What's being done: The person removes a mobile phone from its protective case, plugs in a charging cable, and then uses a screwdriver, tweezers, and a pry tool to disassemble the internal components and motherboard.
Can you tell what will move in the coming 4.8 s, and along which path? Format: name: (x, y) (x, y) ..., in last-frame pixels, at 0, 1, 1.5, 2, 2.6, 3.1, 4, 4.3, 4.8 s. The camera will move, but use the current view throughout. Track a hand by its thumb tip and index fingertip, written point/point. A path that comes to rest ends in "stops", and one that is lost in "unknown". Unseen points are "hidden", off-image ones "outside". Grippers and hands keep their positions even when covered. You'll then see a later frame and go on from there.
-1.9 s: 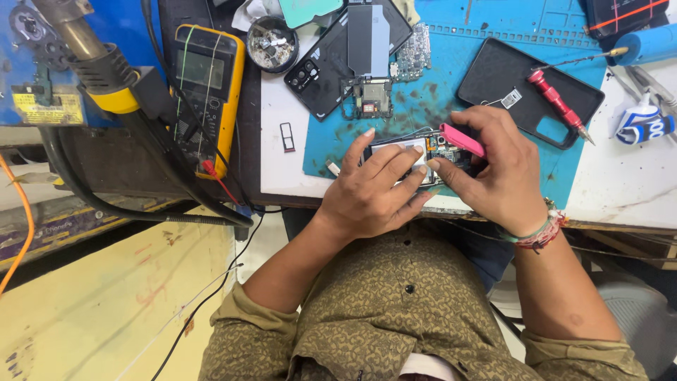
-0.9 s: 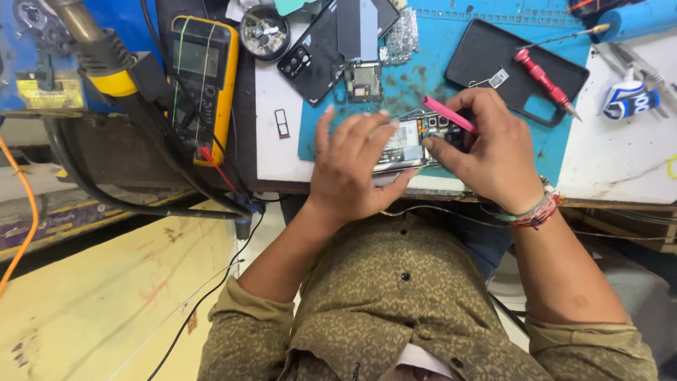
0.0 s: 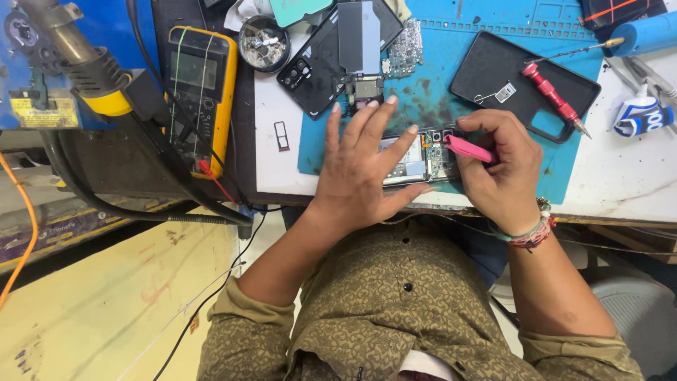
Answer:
opened smartphone with exposed battery and motherboard: (410, 158) (425, 155) (429, 152) (424, 156) (418, 158) stops
pink pry tool: (469, 148) (531, 121) (575, 80) stops
metal tweezers: (624, 78) (624, 78) (624, 78) (579, 106) (525, 140) (518, 127) stops
left hand: (426, 189)/(410, 130) (438, 186)/(427, 124) (433, 193)/(430, 114) (438, 190)/(426, 117) (439, 188)/(426, 147) stops
right hand: (461, 140)/(468, 124) (532, 127)/(547, 119) (674, 133)/outside (647, 176)/(661, 177) (491, 142)/(495, 132) (475, 134)/(482, 127) (473, 135)/(478, 127) stops

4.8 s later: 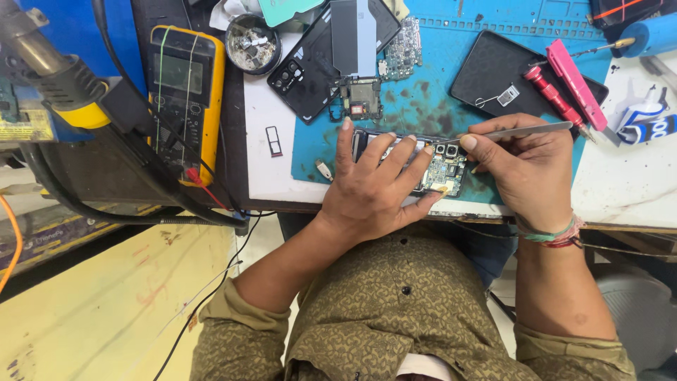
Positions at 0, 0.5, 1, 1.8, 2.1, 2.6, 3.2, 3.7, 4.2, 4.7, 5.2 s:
opened smartphone with exposed battery and motherboard: (413, 163) (410, 163) (409, 162) (409, 162) (411, 152) (412, 163) (422, 169) (432, 175) (423, 172) stops
metal tweezers: (513, 132) (512, 133) (512, 129) (487, 198) (466, 204) (485, 159) (523, 160) (558, 160) (479, 178) (471, 182) (471, 183)
left hand: (436, 194)/(426, 150) (430, 189)/(420, 148) (437, 200)/(417, 131) (400, 193)/(385, 117) (410, 193)/(373, 127) (417, 260)/(391, 190) (382, 202)/(347, 159) (425, 187)/(398, 137) (430, 184)/(404, 138) (429, 184)/(405, 135) (428, 183)/(410, 140)
right hand: (468, 140)/(473, 132) (470, 137)/(476, 130) (476, 129)/(483, 122) (479, 209)/(458, 203) (450, 213)/(430, 204) (462, 172)/(454, 153) (444, 207)/(475, 175) (517, 143)/(510, 145) (441, 161)/(447, 144) (435, 161)/(440, 147) (436, 160)/(440, 148)

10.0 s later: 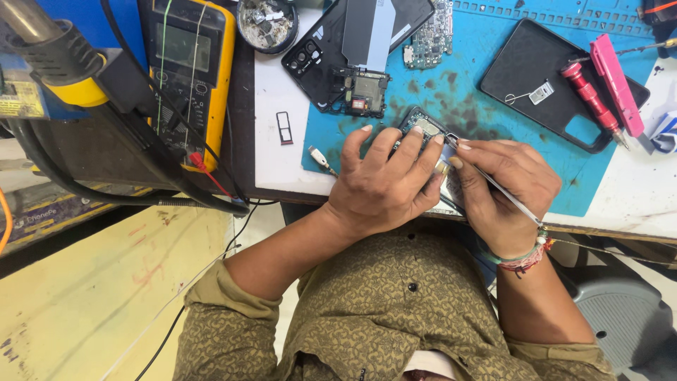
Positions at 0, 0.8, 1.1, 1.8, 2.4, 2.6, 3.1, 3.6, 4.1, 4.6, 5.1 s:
opened smartphone with exposed battery and motherboard: (443, 162) (440, 167) (437, 171) (442, 178) (436, 170) stops
metal tweezers: (500, 187) (501, 183) (471, 179) (510, 200) (500, 197) (518, 192) (499, 153) (521, 195) (581, 164) (649, 129) (649, 129)
motherboard cover with gray graphite sheet: (368, 60) (368, 60) (368, 60) (368, 60) (368, 60) (368, 60) (368, 60) (368, 60) (366, 57) (338, 71) (334, 67)
left hand: (439, 171)/(437, 136) (435, 170)/(435, 137) (434, 171)/(431, 136) (434, 171)/(434, 134) (351, 159)/(337, 121) (357, 162)/(345, 130) (362, 174)/(388, 142) (356, 167)/(360, 133) (371, 117)/(311, 54) (334, 103)/(325, 78) (336, 111)/(322, 88)
right hand: (458, 157)/(464, 148) (476, 148)/(477, 139) (458, 152)/(452, 136) (491, 177)/(484, 154) (454, 199)/(496, 155) (463, 192)/(517, 145) (424, 177)/(508, 108) (450, 190)/(543, 137) (585, 150)/outside (577, 148)/(657, 125) (394, 184)/(426, 129)

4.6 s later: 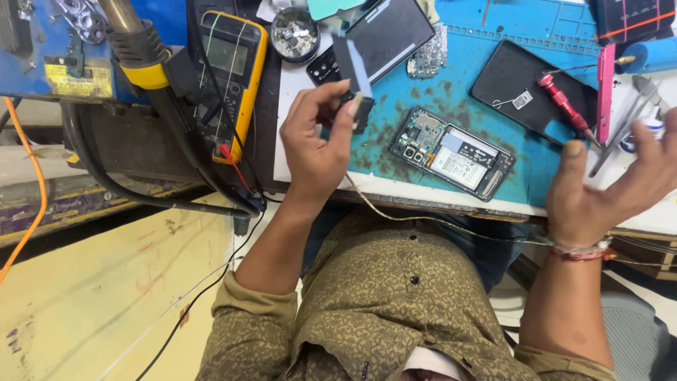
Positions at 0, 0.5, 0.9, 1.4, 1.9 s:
motherboard cover with gray graphite sheet: (354, 83) (351, 78) (353, 79) (357, 74) (360, 68)
left hand: (352, 105)/(346, 83) (354, 112)/(343, 91) (351, 111)/(335, 90) (351, 108)/(345, 97) (354, 108)/(346, 95)
right hand: (560, 147)/(625, 127) (402, 179)/(430, 130) (416, 183)/(448, 144) (405, 180)/(429, 147) (402, 174)/(428, 144)

